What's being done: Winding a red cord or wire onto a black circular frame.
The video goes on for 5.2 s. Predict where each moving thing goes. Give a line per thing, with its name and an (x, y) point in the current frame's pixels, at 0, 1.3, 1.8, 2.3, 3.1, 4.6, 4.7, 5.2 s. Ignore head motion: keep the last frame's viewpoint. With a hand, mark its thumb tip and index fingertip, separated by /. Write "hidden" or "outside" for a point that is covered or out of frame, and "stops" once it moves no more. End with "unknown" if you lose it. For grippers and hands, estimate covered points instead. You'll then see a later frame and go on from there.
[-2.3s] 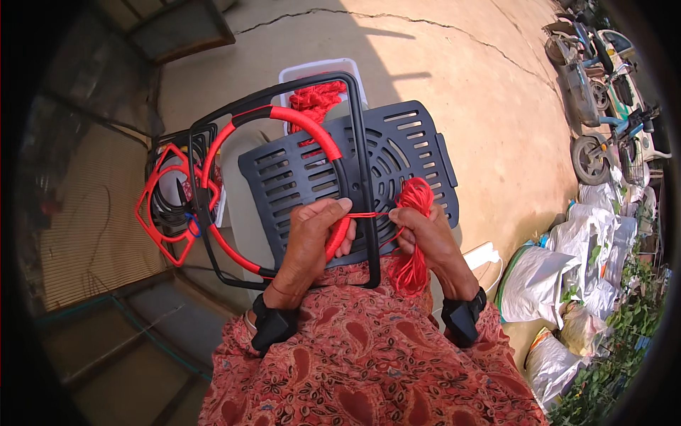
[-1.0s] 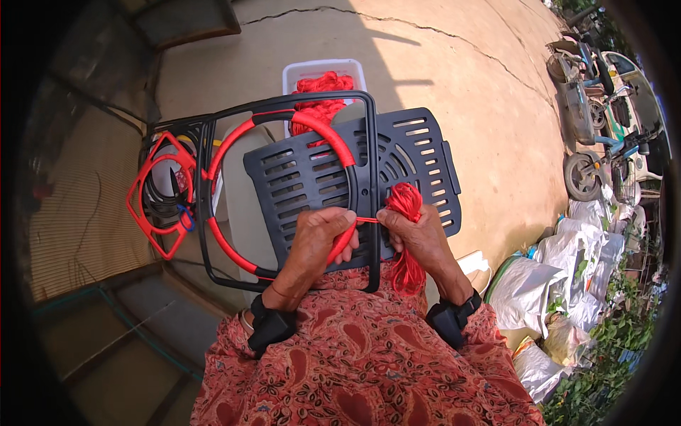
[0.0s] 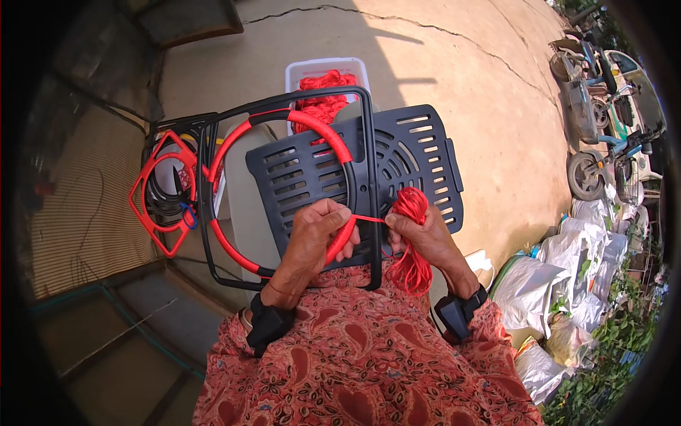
bundle of red cord: (410, 237) (538, 219) (533, 197) (357, 153) (365, 136) (357, 148) (389, 128) (358, 161)
left hand: (345, 208)/(348, 219) (342, 209)/(344, 217) (344, 208)/(346, 217) (350, 209)/(352, 216) (351, 210)/(344, 192) (350, 207)/(328, 178) (348, 207)/(337, 188) (348, 211)/(344, 200)
right hand: (390, 216)/(393, 228) (560, 208)/(551, 191) (556, 188)/(541, 191) (350, 161)/(341, 143) (325, 215)/(321, 174) (374, 150)/(360, 132) (408, 133)/(403, 110) (362, 167)/(356, 155)

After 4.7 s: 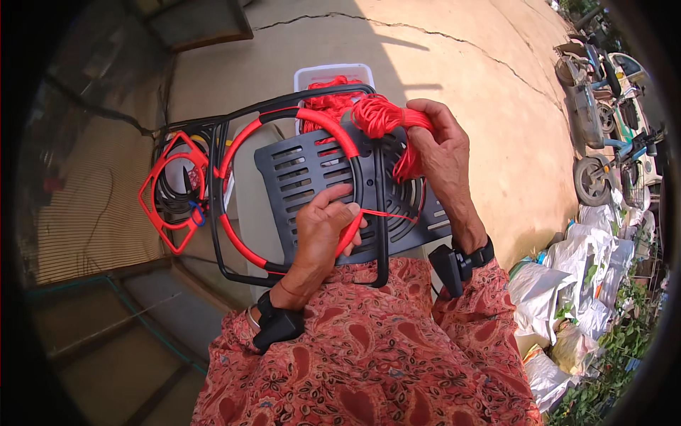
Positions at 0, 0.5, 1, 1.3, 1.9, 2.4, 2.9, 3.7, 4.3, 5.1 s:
bundle of red cord: (396, 128) (365, 161) (346, 197) (345, 202) (345, 202) (353, 207) (391, 187) (428, 198) (479, 254) (419, 236)
left hand: (355, 205)/(345, 186) (355, 208)/(351, 198) (347, 206)/(346, 198) (350, 206)/(353, 208) (352, 207)/(354, 207) (361, 214)/(367, 205) (362, 214)/(336, 171) (352, 209)/(345, 180) (347, 208)/(349, 195) (342, 206)/(343, 212)
right hand: (414, 132)/(409, 110) (369, 166)/(363, 155) (357, 196)/(348, 187) (393, 187)/(384, 182) (408, 189)/(404, 170) (351, 212)/(350, 185) (442, 163)/(416, 162) (434, 195)/(437, 191) (467, 234)/(469, 232) (395, 217)/(402, 230)

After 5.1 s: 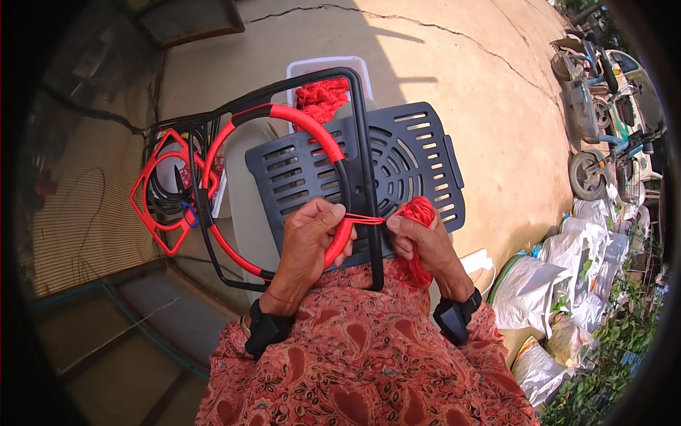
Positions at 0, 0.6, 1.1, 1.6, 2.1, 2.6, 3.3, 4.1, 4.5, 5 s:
bundle of red cord: (416, 236) (414, 240) (413, 240) (415, 240) (414, 238) (402, 228) (410, 232) (409, 232) (410, 231) (403, 232)
right hand: (391, 217)/(399, 230) (389, 223)/(397, 232) (387, 224)/(399, 239) (386, 222)/(399, 235) (389, 218)/(399, 234) (373, 218)/(384, 218) (385, 209)/(381, 212) (383, 216)/(381, 213) (381, 215)/(376, 211) (378, 215)/(389, 218)

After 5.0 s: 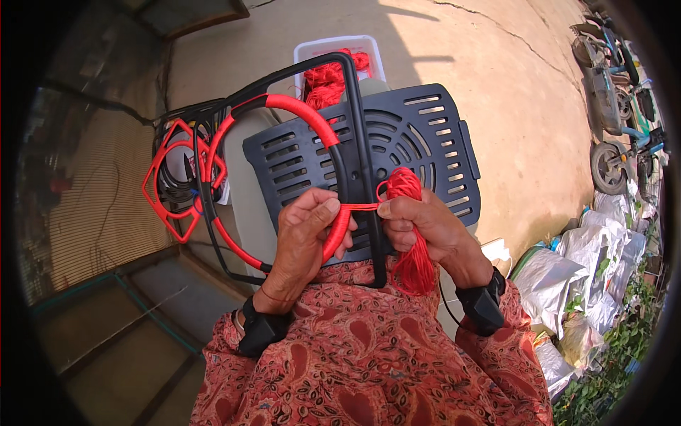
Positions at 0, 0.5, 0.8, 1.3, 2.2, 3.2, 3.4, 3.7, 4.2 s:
black frame with red-wrapped ring: (281, 179) (282, 180) (283, 179) (282, 181) (281, 184) (282, 181) (283, 182) (278, 178) (267, 195)
bundle of red cord: (410, 228) (435, 218) (415, 224) (410, 225) (422, 217) (422, 218) (419, 216) (428, 209) (391, 216)
left hand: (331, 198)/(340, 200) (333, 198)/(342, 200) (336, 198)/(344, 199) (344, 198)/(350, 198) (356, 207)/(352, 201) (339, 198)/(349, 194) (344, 202)/(349, 195) (335, 200)/(340, 192) (305, 226)/(318, 217)
right hand: (383, 208)/(395, 212) (406, 201)/(411, 207) (384, 203)/(396, 216) (386, 201)/(399, 212) (402, 187)/(415, 195) (392, 202)/(395, 204) (389, 200)/(392, 201) (394, 189)/(393, 189) (352, 231)/(356, 218)

